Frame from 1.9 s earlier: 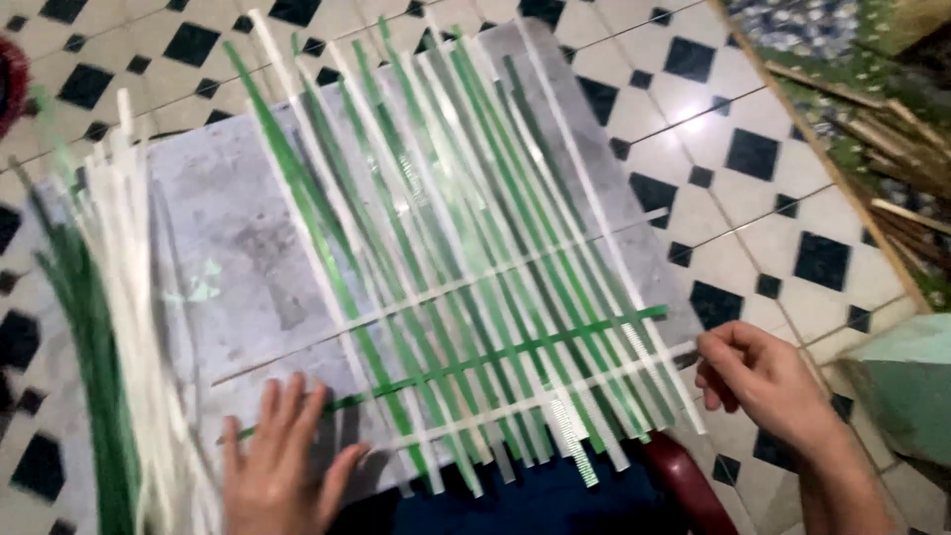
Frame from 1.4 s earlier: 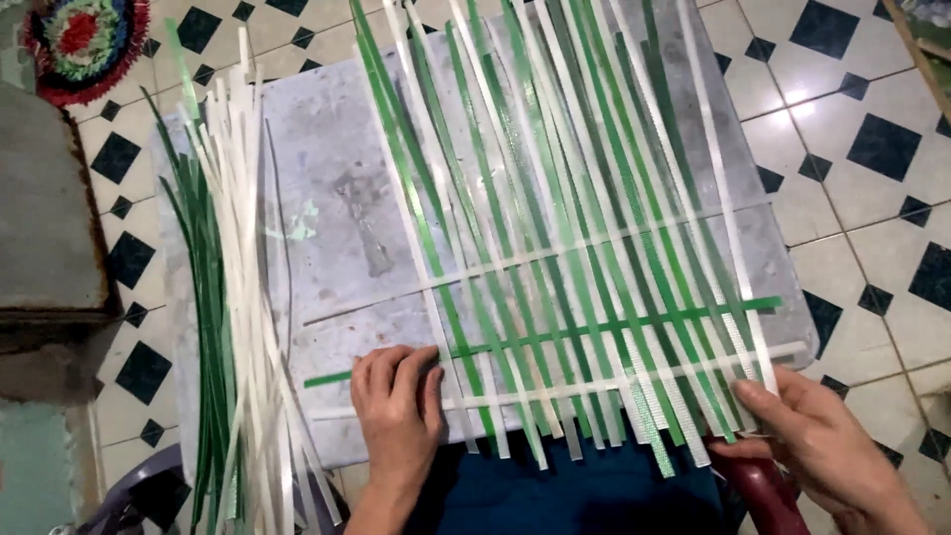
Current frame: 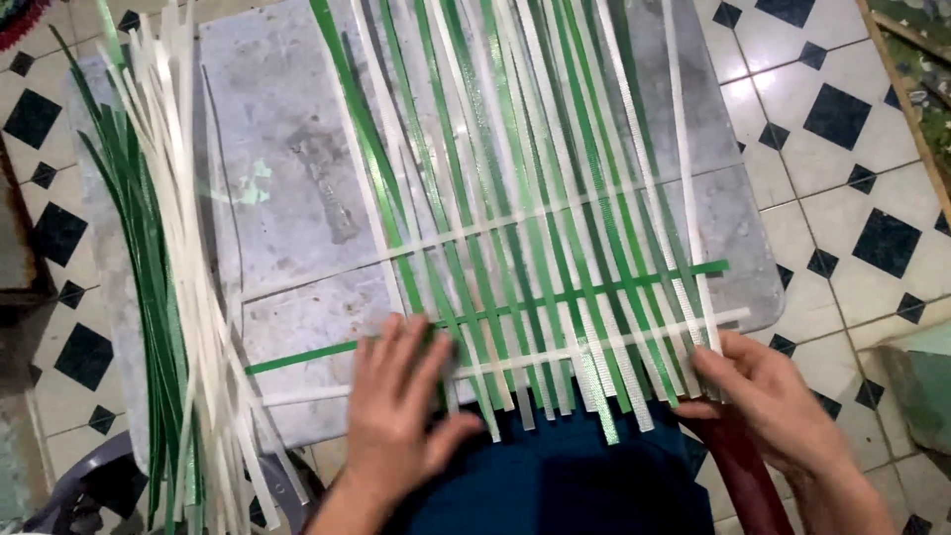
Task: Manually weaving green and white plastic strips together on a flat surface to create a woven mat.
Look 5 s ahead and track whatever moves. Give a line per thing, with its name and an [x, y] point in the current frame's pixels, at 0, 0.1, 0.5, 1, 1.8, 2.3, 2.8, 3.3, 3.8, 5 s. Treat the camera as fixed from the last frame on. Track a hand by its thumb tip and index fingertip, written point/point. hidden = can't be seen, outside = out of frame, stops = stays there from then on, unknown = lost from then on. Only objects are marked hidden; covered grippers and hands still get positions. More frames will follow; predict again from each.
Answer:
white plastic cross strip: [505, 364] [505, 364] [505, 364] [505, 364] [505, 364] [505, 364] [515, 363] [518, 364] stops
left hand: [491, 421]/[451, 338] [576, 483]/[515, 341] [634, 453]/[592, 332] [621, 425]/[594, 331] [668, 425]/[627, 320] [708, 424]/[661, 316] [499, 426]/[432, 363] [523, 439]/[471, 350] [507, 390]/[506, 396] [505, 391]/[502, 402]
right hand: [699, 354]/[679, 352] [707, 357]/[683, 355] [677, 357]/[659, 354] [678, 354]/[656, 348] [692, 348]/[664, 352] [760, 318]/[728, 343] [729, 305]/[722, 321] [726, 301]/[722, 319] [617, 445]/[611, 455] [541, 407]/[546, 449]

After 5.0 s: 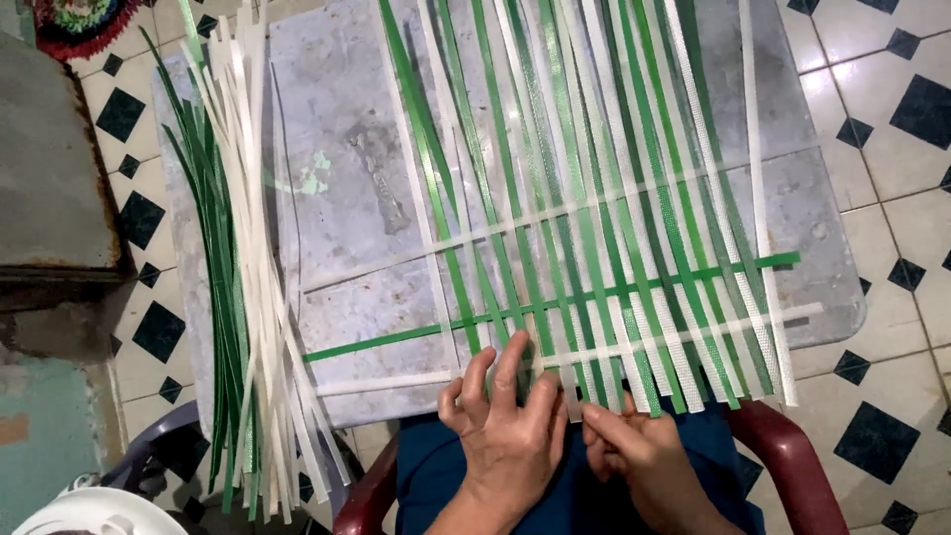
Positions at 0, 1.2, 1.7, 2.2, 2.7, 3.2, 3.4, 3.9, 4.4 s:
left hand: [554, 383]/[551, 394] [561, 389]/[555, 378] [546, 377]/[554, 390] [581, 405]/[567, 425] [542, 401]/[536, 398] [542, 404]/[533, 426] [543, 412]/[527, 409] [528, 425]/[525, 432] [542, 422]/[519, 417]
right hand: [588, 403]/[593, 446] [575, 408]/[599, 449] [573, 412]/[606, 458] stops

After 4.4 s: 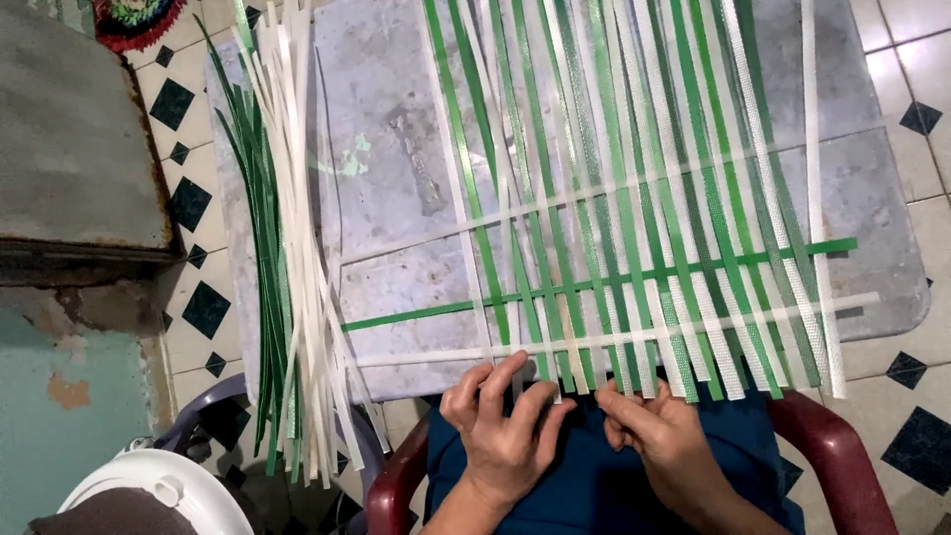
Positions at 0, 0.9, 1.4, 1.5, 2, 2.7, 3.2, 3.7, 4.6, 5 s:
white plastic cross strip: [614, 339] [614, 339] [614, 339] [614, 339] [614, 339] [614, 339] [614, 339] [614, 339] [614, 339] [574, 339]
left hand: [576, 399]/[552, 393] [534, 393]/[524, 383] [536, 398]/[509, 368] [527, 388]/[509, 363] [545, 396]/[536, 370] [546, 397]/[544, 371] [495, 359]/[469, 301] [507, 362]/[479, 293] [506, 374]/[484, 303] [498, 391]/[498, 333]
right hand: [601, 391]/[625, 429] [601, 391]/[615, 427] [594, 398]/[602, 420] [588, 398]/[609, 433] [585, 393]/[598, 414] [572, 392]/[589, 423] [730, 460]/[684, 444] [893, 220]/[891, 201] [873, 265]/[882, 228] [862, 321]/[859, 275]

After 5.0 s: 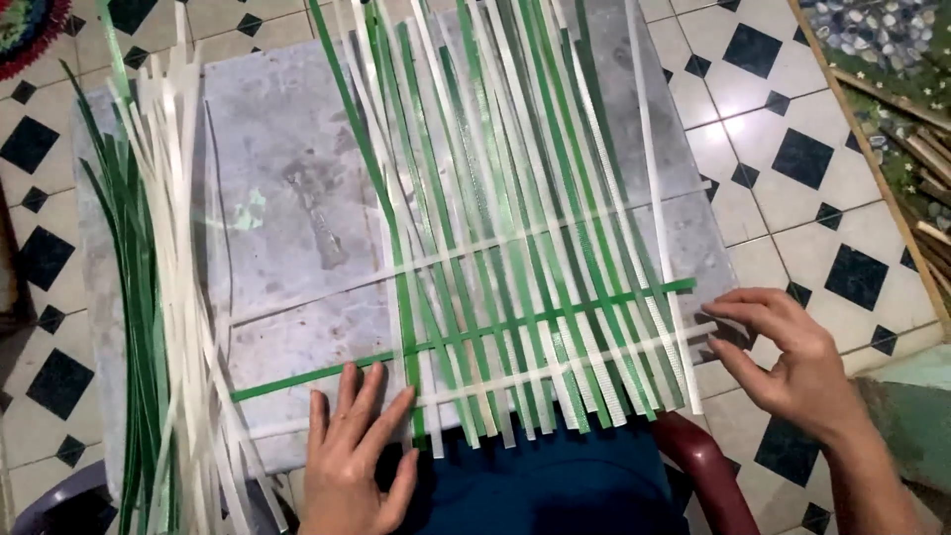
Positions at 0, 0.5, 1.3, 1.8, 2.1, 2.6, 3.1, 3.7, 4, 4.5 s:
green plastic cross strip: [468, 334] [468, 334] [474, 330] [461, 337] [472, 331] [474, 323] [478, 329] [495, 326] [495, 321] [484, 325]
left hand: [414, 447]/[411, 386] [424, 457]/[397, 391] [456, 457]/[401, 361] [676, 384]/[658, 261] [702, 354]/[672, 245] [691, 348]/[664, 243] [699, 341]/[665, 238] [694, 340]/[669, 237] [695, 339]/[669, 237] [688, 350]/[663, 248]
right hand: [714, 347]/[707, 309] [717, 339]/[711, 309] [713, 293]/[689, 271] [680, 286]/[676, 277] [677, 287]/[679, 273] [685, 286]/[682, 284] [687, 287]/[690, 286] [706, 279]/[702, 278] [712, 289]/[711, 290] [694, 284]/[693, 283]

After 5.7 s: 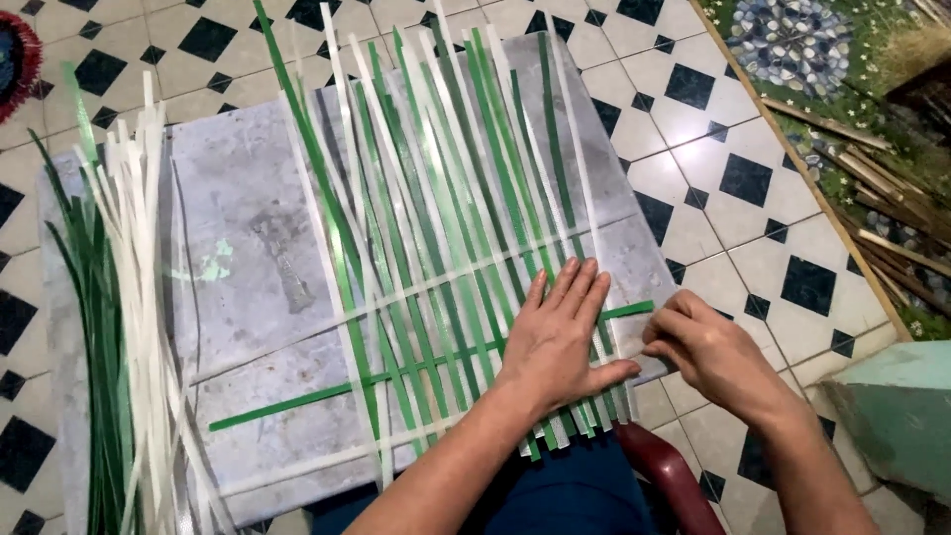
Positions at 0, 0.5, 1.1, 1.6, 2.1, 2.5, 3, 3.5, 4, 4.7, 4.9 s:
green plastic cross strip: [438, 361] [438, 361] [456, 359] [461, 355] [466, 357] [465, 365] [463, 366] [450, 375] [451, 375] stops
translucent white plastic cross strip: [426, 284] [426, 284] [426, 284] [426, 284] [426, 284] [426, 284] [426, 284] [426, 284] [426, 284] [426, 284] [403, 289]
left hand: [638, 368]/[606, 274] [589, 393]/[548, 295] [492, 412]/[466, 354] [467, 419]/[456, 352] [451, 404]/[450, 383] [443, 397]/[451, 385] [437, 399]/[449, 383] [544, 401]/[519, 362] [523, 389]/[525, 367] [495, 307]/[495, 262] [523, 271]/[524, 219]
right hand: [644, 351]/[651, 340] [618, 325]/[606, 301] [484, 359]/[462, 290] [484, 352]/[462, 288] [515, 417]/[511, 345] [522, 400]/[510, 347] [570, 389]/[543, 331] [578, 393]/[563, 334] [585, 366]/[574, 342] [593, 227]/[589, 197] [630, 208]/[625, 195]

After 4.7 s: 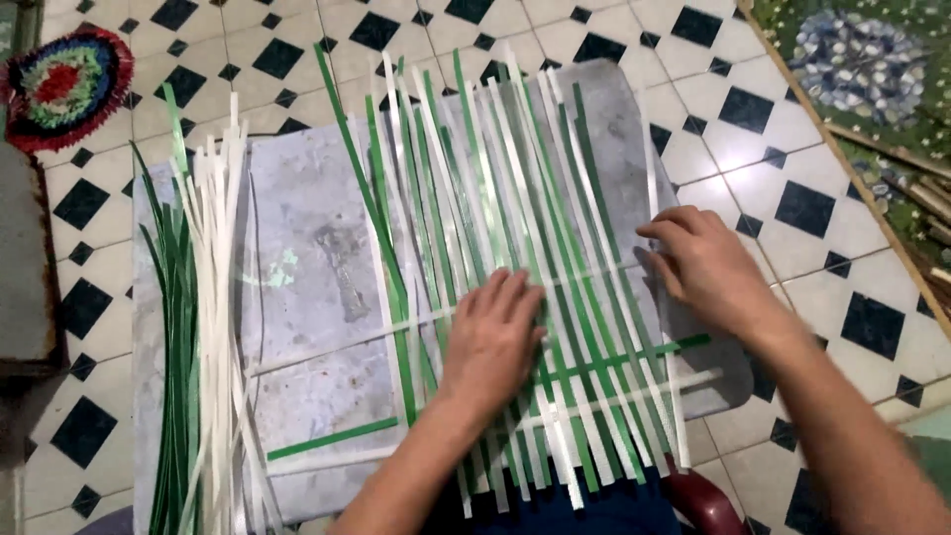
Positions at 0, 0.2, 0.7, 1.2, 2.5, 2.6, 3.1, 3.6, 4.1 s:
translucent white plastic cross strip: [453, 311] [458, 309] [474, 304] [464, 305] [480, 329] [481, 330] [484, 360] [501, 358] [497, 360]
left hand: [542, 333]/[544, 289] [571, 300]/[574, 249] [573, 308]/[569, 253] [388, 334]/[388, 303] [554, 335]/[525, 317] [553, 334]/[525, 324] [540, 355]/[534, 351] [487, 375]/[478, 342] [419, 366]/[413, 334]
right hand: [644, 261]/[640, 230] [682, 242]/[677, 229] [684, 284]/[686, 284] [674, 282]/[665, 285] [427, 292]/[407, 242] [428, 292]/[407, 242] [429, 290]/[408, 235] [426, 285]/[404, 234] [419, 322]/[400, 298]

